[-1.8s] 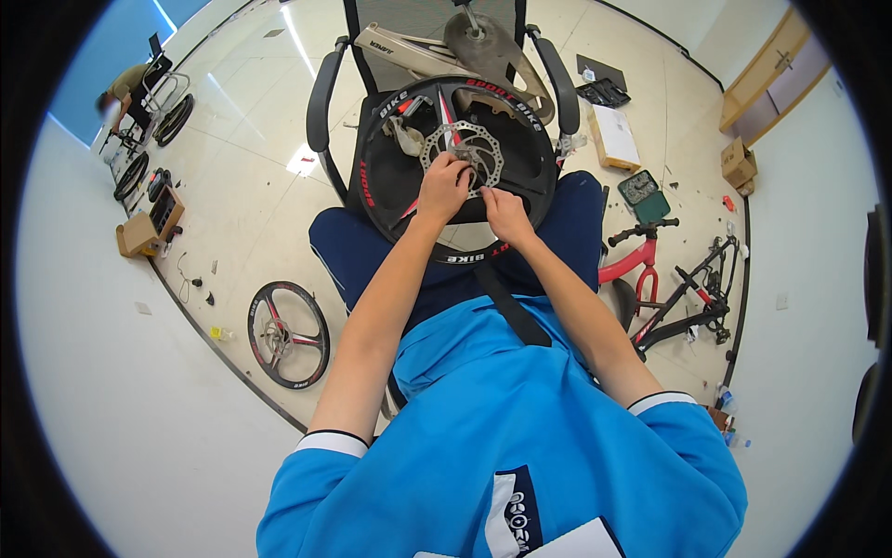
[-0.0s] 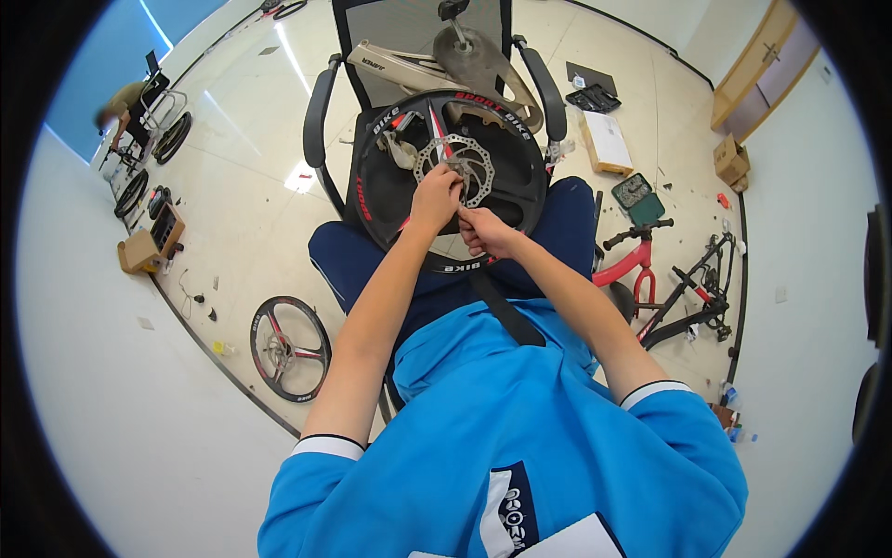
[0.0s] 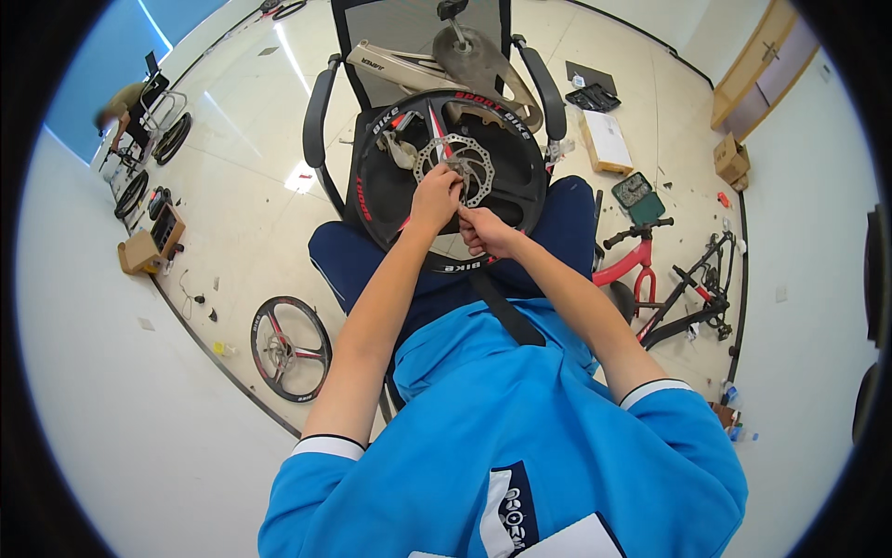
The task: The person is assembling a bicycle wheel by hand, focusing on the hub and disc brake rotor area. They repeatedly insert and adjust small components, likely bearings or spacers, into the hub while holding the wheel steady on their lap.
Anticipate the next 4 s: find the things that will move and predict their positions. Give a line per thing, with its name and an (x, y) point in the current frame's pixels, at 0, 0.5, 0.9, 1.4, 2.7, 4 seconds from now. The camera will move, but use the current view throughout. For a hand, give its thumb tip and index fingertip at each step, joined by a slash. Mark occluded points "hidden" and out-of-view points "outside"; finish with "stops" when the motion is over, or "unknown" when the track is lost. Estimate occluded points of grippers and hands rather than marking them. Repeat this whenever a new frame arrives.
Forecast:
small metal hex key: (461, 202) (481, 182) (479, 183) (470, 185) (485, 176) (479, 159)
left hand: (459, 184)/(457, 180) (463, 184)/(459, 181) (467, 178)/(463, 175) (464, 173)/(463, 169) (474, 177)/(466, 168) (475, 195)/(474, 199)
right hand: (457, 203)/(473, 226) (493, 186)/(503, 190) (488, 195)/(496, 206) (473, 193)/(481, 216) (486, 188)/(499, 197) (486, 164)/(503, 153)

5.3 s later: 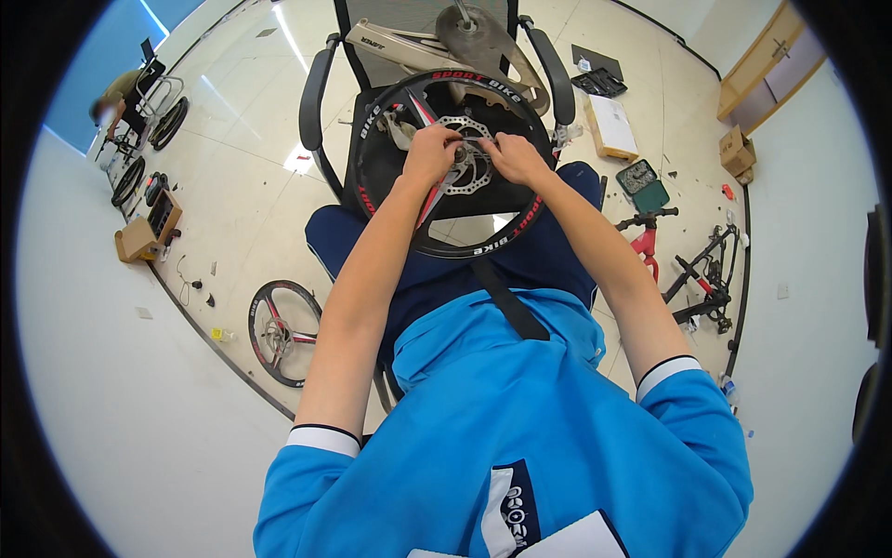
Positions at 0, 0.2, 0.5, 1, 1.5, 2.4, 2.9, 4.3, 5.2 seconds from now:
left hand: (460, 145)/(459, 137) (460, 141)/(460, 132) (459, 141)/(460, 134) (456, 142)/(459, 139) (457, 144)/(459, 141) (468, 150)/(470, 141) (472, 148)/(475, 137) stops
right hand: (481, 140)/(499, 149) (483, 146)/(498, 154) (482, 149)/(496, 157) (473, 162)/(483, 181) (491, 147)/(511, 159) (466, 156)/(467, 155) stops

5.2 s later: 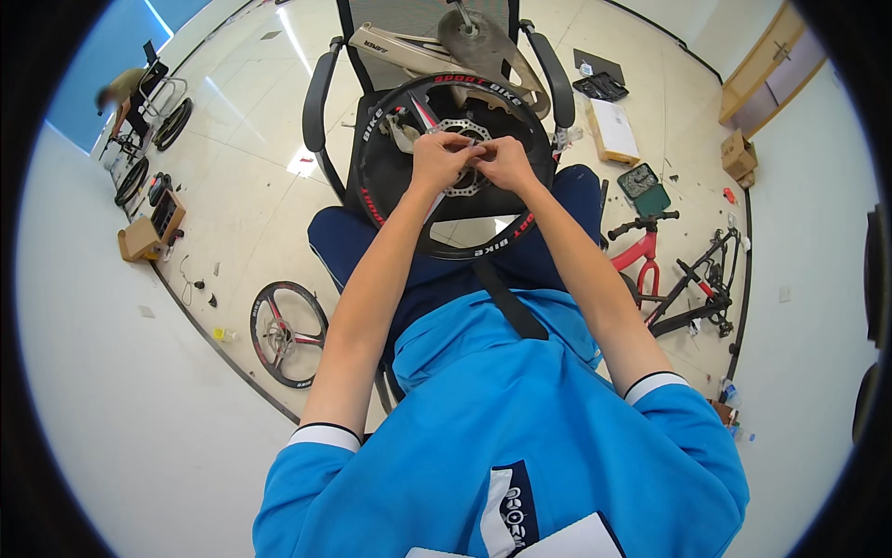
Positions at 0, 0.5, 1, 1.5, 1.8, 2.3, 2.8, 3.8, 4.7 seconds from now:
small metal hex key: (475, 148) (473, 150) (472, 150) (465, 156) (478, 163) (453, 147) (455, 156) stops
left hand: (479, 151)/(471, 141) (477, 153)/(472, 143) (476, 147)/(469, 140) (456, 150)/(449, 145) (457, 155)/(449, 149) (461, 156)/(455, 148) (458, 168)/(457, 159) (457, 161)/(452, 154) (462, 161)/(453, 156)
right hand: (472, 160)/(474, 155) (471, 163)/(470, 157) (469, 165)/(468, 154) (470, 167)/(466, 160) (485, 167)/(482, 163) (459, 148)/(459, 137) (462, 161)/(451, 154) (454, 155)/(456, 148) (456, 158)/(468, 157)

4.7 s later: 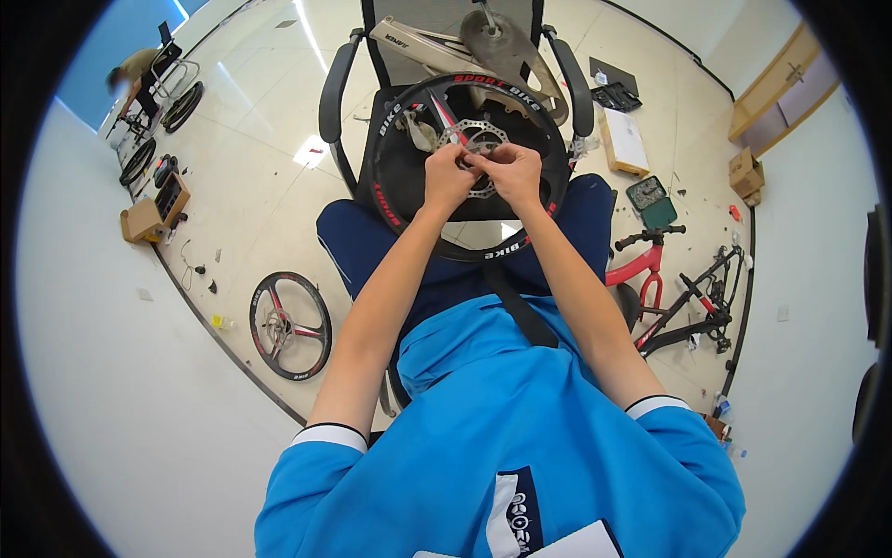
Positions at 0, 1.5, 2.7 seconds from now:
small metal hex key: (470, 156) (513, 153) (507, 143)
left hand: (479, 163)/(470, 158) (443, 161)/(441, 169) (475, 172)/(470, 165)
right hand: (473, 159)/(485, 159) (509, 151)/(506, 156) (509, 146)/(502, 146)

